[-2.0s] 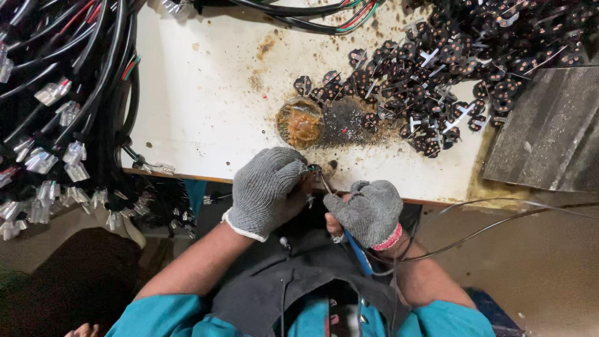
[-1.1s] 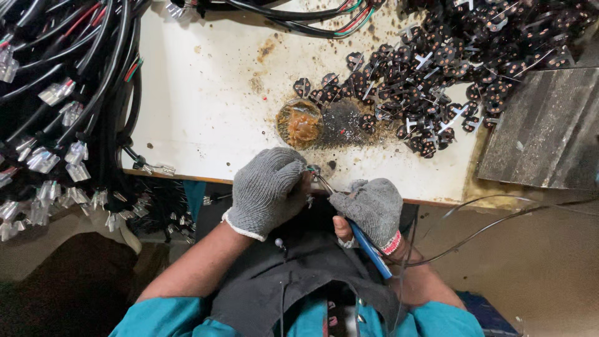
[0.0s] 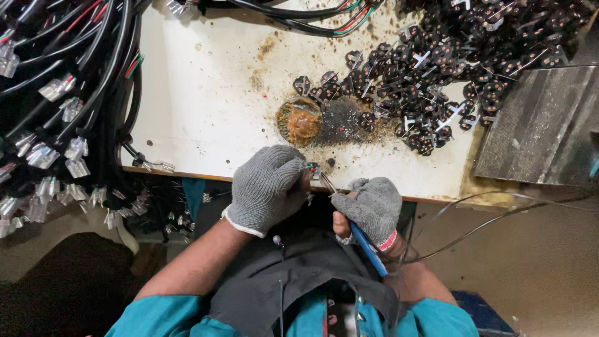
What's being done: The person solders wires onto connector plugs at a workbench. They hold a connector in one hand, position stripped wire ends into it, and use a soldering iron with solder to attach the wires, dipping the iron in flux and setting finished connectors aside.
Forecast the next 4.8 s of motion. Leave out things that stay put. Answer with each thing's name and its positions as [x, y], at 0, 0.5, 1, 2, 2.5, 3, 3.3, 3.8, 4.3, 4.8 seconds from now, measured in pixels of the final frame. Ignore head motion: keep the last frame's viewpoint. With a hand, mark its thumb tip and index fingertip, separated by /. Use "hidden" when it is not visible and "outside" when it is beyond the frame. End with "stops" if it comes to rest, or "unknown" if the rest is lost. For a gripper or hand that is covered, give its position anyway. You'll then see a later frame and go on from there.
blue-handled soldering iron: [356, 230] [367, 225] [361, 226] [353, 192] [350, 193] [383, 160] [351, 200] [342, 180] [347, 190] [348, 195]
round black connector: [367, 121] [367, 121] [367, 121] [367, 121] [367, 121] [364, 126] [328, 174] [333, 152] stops
right hand: [335, 212]/[332, 200] [343, 206]/[343, 196] [335, 207]/[336, 196] [323, 173]/[327, 167] [325, 171]/[327, 172] [360, 132]/[377, 125] [333, 175]/[343, 167] [327, 172]/[324, 161] [329, 170]/[331, 172] [324, 176]/[320, 168]

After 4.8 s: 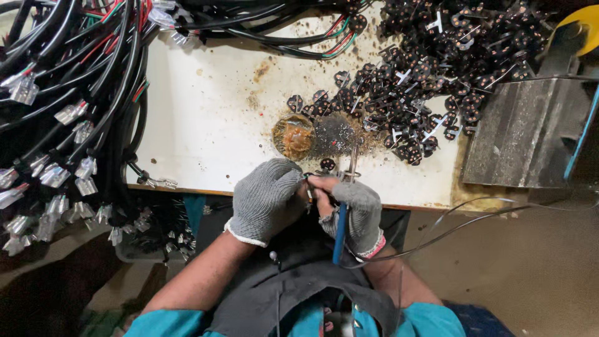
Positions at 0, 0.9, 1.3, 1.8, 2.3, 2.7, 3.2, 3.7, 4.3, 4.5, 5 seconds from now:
blue-handled soldering iron: [344, 206] [366, 206] [343, 196] [351, 197] [351, 197] [347, 200] [350, 203] [387, 221] [368, 216] [375, 220] [371, 246]
black cable with colored wires: hidden hidden hidden hidden [104, 103] [63, 149] [231, 165] [290, 221] [308, 205] [310, 207] [298, 210]
round black connector: [328, 165] [328, 165] [322, 167] [322, 178] stops
right hand: [321, 188]/[316, 181] [333, 188]/[353, 186] [330, 189]/[324, 174] [323, 184]/[332, 183] [320, 184]/[330, 177] [318, 183]/[330, 177] [317, 189]/[334, 181] [338, 210]/[343, 203] [324, 205]/[326, 199] [330, 213]/[335, 206] [325, 221]/[328, 217]

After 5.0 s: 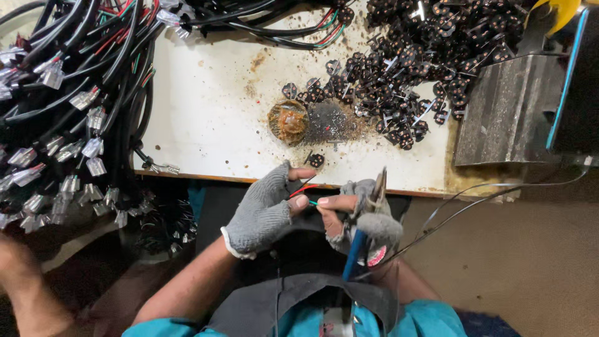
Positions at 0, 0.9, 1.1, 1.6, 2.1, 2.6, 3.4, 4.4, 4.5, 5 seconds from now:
blue-handled soldering iron: [365, 227] [363, 193] [362, 193] [361, 201] [360, 179] [347, 182] [353, 220] [344, 232] [345, 229] [352, 228]
black cable with colored wires: [295, 195] [296, 187] [296, 186] [294, 198] [245, 139] [245, 140] [293, 178] [296, 175] stops
left hand: [308, 201]/[311, 181] [308, 193]/[301, 187] [307, 192]/[302, 185] [303, 198]/[296, 193] [266, 138]/[257, 142] [266, 138]/[256, 141] [295, 190]/[298, 172] [298, 186]/[298, 172] stops
right hand: [321, 205]/[323, 200] [318, 189]/[329, 184] [318, 190]/[328, 187] [317, 196]/[324, 195] [331, 163]/[337, 160] [319, 173]/[328, 164] [326, 211]/[333, 196] [331, 219]/[326, 205] [331, 217]/[325, 202] [330, 216]/[328, 200]

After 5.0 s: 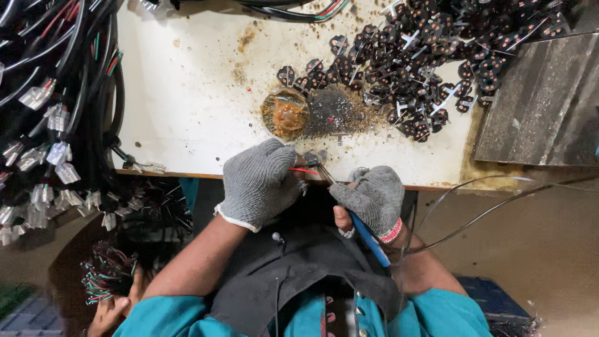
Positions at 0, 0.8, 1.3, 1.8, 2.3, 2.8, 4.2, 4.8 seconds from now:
blue-handled soldering iron: [356, 220] [351, 221] [363, 212] [363, 176] [384, 187] [362, 187] [382, 176] [371, 176]
black cable with colored wires: [298, 168] [298, 168] [297, 169] [298, 168] [300, 170] [301, 171] [229, 126] [235, 116]
round black connector: [310, 160] [311, 159] [310, 159] [310, 158] [311, 160] [310, 161] [229, 95] [244, 84]
left hand: [298, 177]/[296, 166] [302, 178]/[299, 167] [300, 177]/[297, 167] [303, 176]/[298, 166] [299, 177]/[298, 167] [303, 175]/[300, 167] [258, 141]/[245, 143] [260, 128]/[249, 125]
right hand: [333, 207]/[331, 190] [330, 201]/[331, 196] [339, 201]/[345, 186] [330, 173]/[337, 160] [334, 169]/[340, 157] [318, 177]/[324, 176] [338, 163]/[357, 160] [334, 158]/[351, 156]

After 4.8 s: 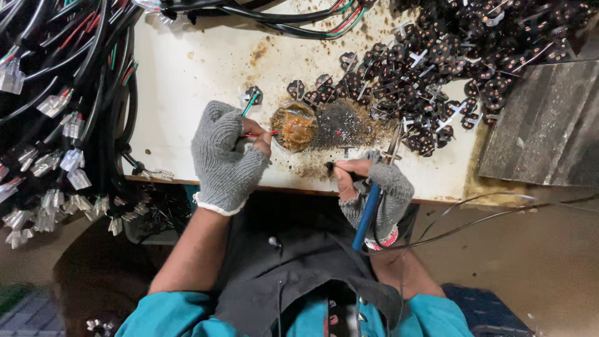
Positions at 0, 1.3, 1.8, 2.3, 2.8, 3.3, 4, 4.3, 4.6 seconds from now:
blue-handled soldering iron: [376, 189] [375, 186] [364, 200] [364, 203] [347, 202] [348, 200] [359, 232] [353, 233] [352, 233]
black cable with colored wires: [243, 126] [247, 121] [261, 193] [312, 198] [302, 180] [304, 179] stops
round black connector: [254, 95] [258, 93] [281, 175] [324, 187] [311, 179] stops
left hand: [267, 138]/[256, 136] [267, 134]/[260, 130] [276, 215]/[266, 205] [308, 235]/[302, 223] [296, 196]/[294, 188] [301, 190]/[298, 182] [303, 184]/[299, 179] stops
right hand: [339, 169]/[356, 168] [339, 167]/[367, 165] [323, 189]/[338, 183] [323, 194]/[331, 185] [315, 186]/[322, 173] [315, 186]/[321, 175] [337, 217]/[335, 206] [331, 212]/[338, 213] [335, 214]/[339, 208]

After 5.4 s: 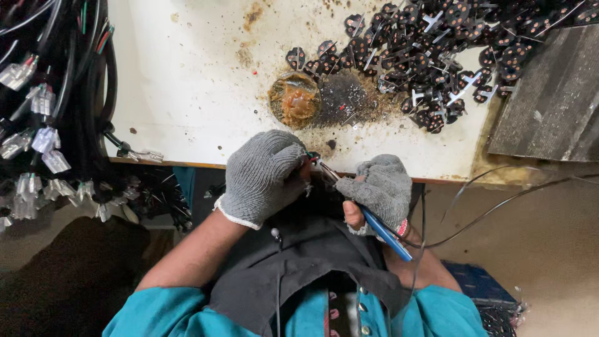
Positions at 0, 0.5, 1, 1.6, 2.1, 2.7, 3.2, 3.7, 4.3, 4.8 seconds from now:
blue-handled soldering iron: [365, 212] [356, 217] [359, 216] [414, 170] [422, 164] [353, 180] [352, 182] [359, 189] [348, 188] [352, 175]
black cable with colored wires: [307, 157] [307, 156] [307, 157] [307, 157] [308, 157] [306, 155] [307, 157] [308, 158] [262, 172] outside
round black connector: [314, 157] [313, 157] [313, 157] [313, 158] [313, 158] [313, 157] [314, 157] [313, 159] [311, 159] outside
round black connector: hidden hidden hidden hidden [385, 133] [340, 142] [332, 141] [333, 142] [333, 142] hidden
left hand: [306, 170]/[298, 163] [306, 171]/[299, 162] [306, 170]/[299, 160] [308, 168]/[299, 163] [307, 171]/[297, 165] [306, 168]/[297, 165] [306, 166]/[300, 160] [305, 168]/[297, 163] [243, 192]/[240, 174] [349, 4]/outside
right hand: [342, 200]/[339, 188] [337, 194]/[336, 191] [339, 196]/[333, 191] [381, 166]/[402, 139] [387, 136]/[389, 132] [337, 164]/[343, 151] [339, 160]/[350, 151] [332, 174]/[324, 156] [328, 169]/[333, 161] [336, 160]/[335, 155]

